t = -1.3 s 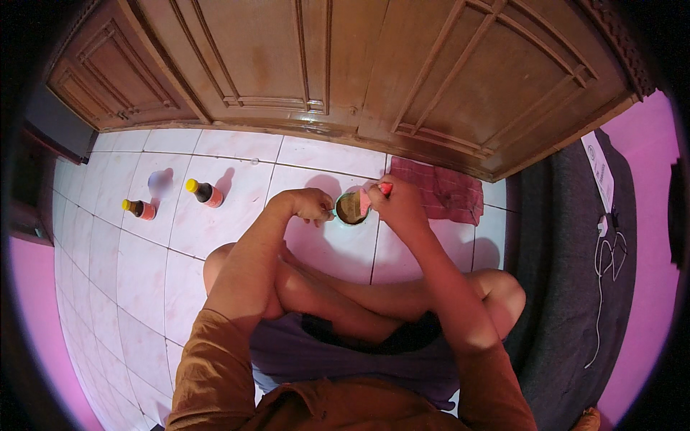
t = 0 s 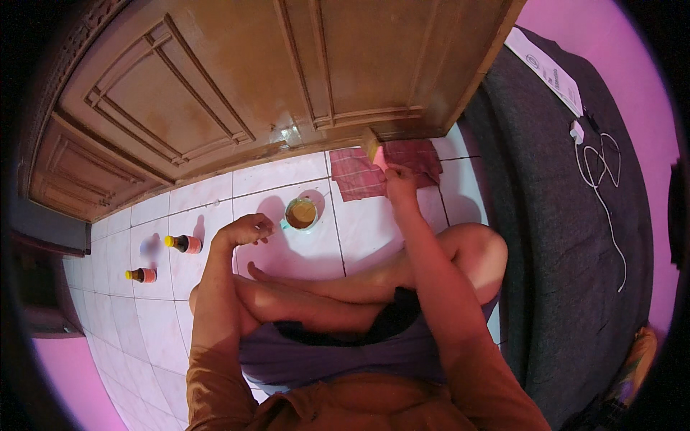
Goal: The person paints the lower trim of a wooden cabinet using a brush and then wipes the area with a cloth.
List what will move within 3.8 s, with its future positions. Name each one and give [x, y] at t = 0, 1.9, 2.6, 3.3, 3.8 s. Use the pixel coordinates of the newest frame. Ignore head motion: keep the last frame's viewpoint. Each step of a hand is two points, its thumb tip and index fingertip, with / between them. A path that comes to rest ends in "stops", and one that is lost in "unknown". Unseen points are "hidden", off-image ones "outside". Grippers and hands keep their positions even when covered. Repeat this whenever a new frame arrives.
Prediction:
pink-handled paintbrush: [378, 155] [356, 149] [437, 136] [395, 141] [423, 127]
left hand: [274, 232]/[271, 227] [275, 224]/[272, 225] [267, 226]/[265, 229] [264, 228]/[261, 232] [257, 230]/[256, 232]
right hand: [385, 168]/[383, 167] [358, 159]/[359, 156] [435, 145]/[431, 148] [398, 137]/[397, 150] [430, 122]/[418, 127]

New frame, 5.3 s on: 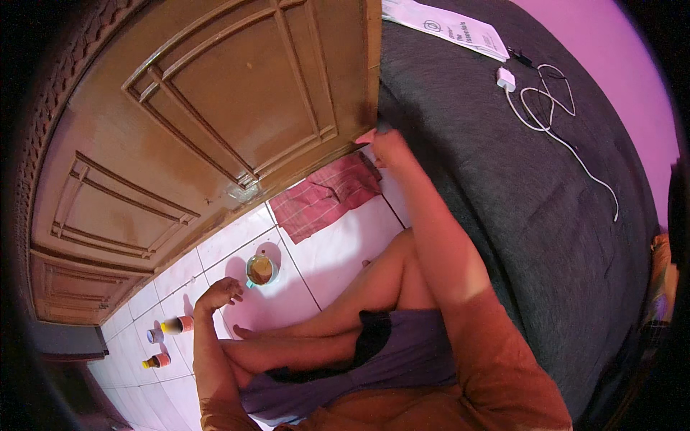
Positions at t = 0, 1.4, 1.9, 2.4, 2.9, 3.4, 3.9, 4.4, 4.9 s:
pink-handled paintbrush: [364, 138] [369, 143] [353, 39] [360, 94] [347, 38] [359, 63] [350, 71] [351, 13] [355, 84]
right hand: [370, 133]/[362, 145] [379, 145]/[382, 139] [373, 55]/[360, 44] [374, 128]/[370, 97] [373, 43]/[349, 39] [372, 94]/[368, 67] [376, 80]/[354, 71] [373, 48]/[365, 25] [379, 96]/[358, 86]

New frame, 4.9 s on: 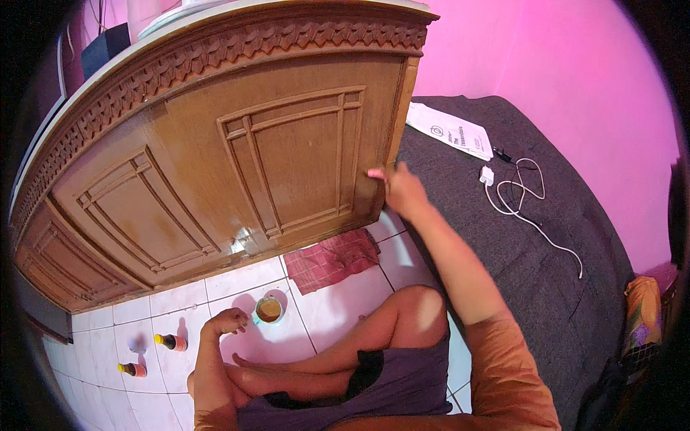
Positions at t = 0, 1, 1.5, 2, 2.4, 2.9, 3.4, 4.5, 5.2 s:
pink-handled paintbrush: [374, 173] [397, 102] [372, 192] [369, 184] [370, 200] [398, 96] [369, 226] [349, 228] [337, 230]
left hand: [246, 319]/[247, 319] [245, 321]/[246, 320] [245, 321]/[245, 320] [244, 322]/[245, 323] [245, 320]/[246, 320] [245, 320]/[244, 320] [244, 321]/[244, 322] [245, 309]/[238, 311] [244, 302]/[238, 302]
right hand: [390, 185]/[376, 176] [410, 129]/[407, 110] [380, 211]/[375, 195] [381, 194]/[369, 186] [380, 208]/[372, 199] [410, 122]/[410, 108] [377, 237]/[371, 225] [358, 237]/[349, 226] [348, 242]/[337, 230]

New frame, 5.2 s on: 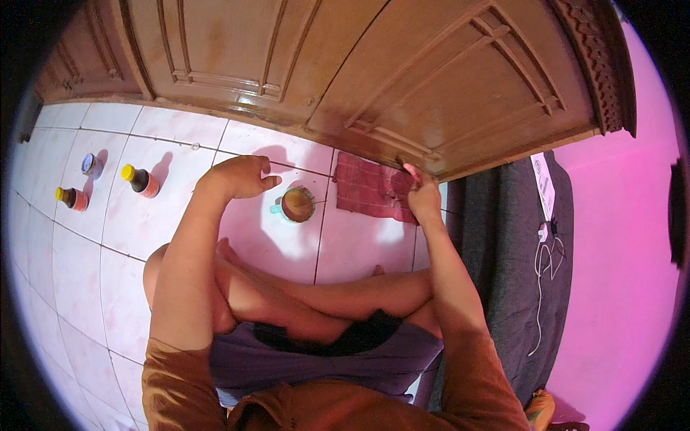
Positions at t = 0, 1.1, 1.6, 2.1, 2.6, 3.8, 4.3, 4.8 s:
pink-handled paintbrush: [410, 169] [383, 165] [383, 159] [364, 166] [344, 156] [382, 157] [424, 185] [429, 189]
left hand: [278, 180]/[262, 172] [282, 174]/[265, 170] [281, 172]/[267, 167] [284, 162]/[265, 163] [283, 158]/[265, 158] [276, 170]/[263, 161] [270, 177]/[255, 167] [268, 181]/[254, 175]
right hand: [411, 188]/[409, 169] [392, 180]/[388, 162] [389, 174]/[390, 159] [375, 181]/[372, 160] [357, 168]/[349, 148] [388, 178]/[390, 160] [434, 200]/[428, 186] [437, 201]/[434, 188]

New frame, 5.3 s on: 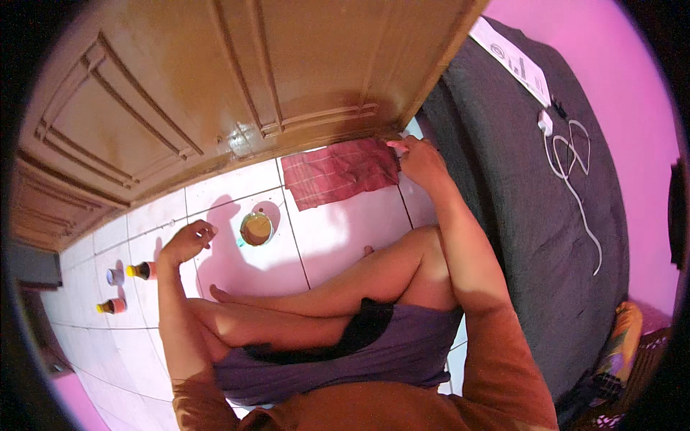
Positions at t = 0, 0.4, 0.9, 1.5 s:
pink-handled paintbrush: [395, 144] [380, 146] stops
left hand: [216, 232]/[213, 235] [216, 265]/[208, 275] [219, 285]/[205, 290] [216, 291]/[204, 289]
right hand: [405, 151]/[397, 139] [388, 155]/[391, 149] [381, 151]/[389, 151] [382, 154]/[387, 150]

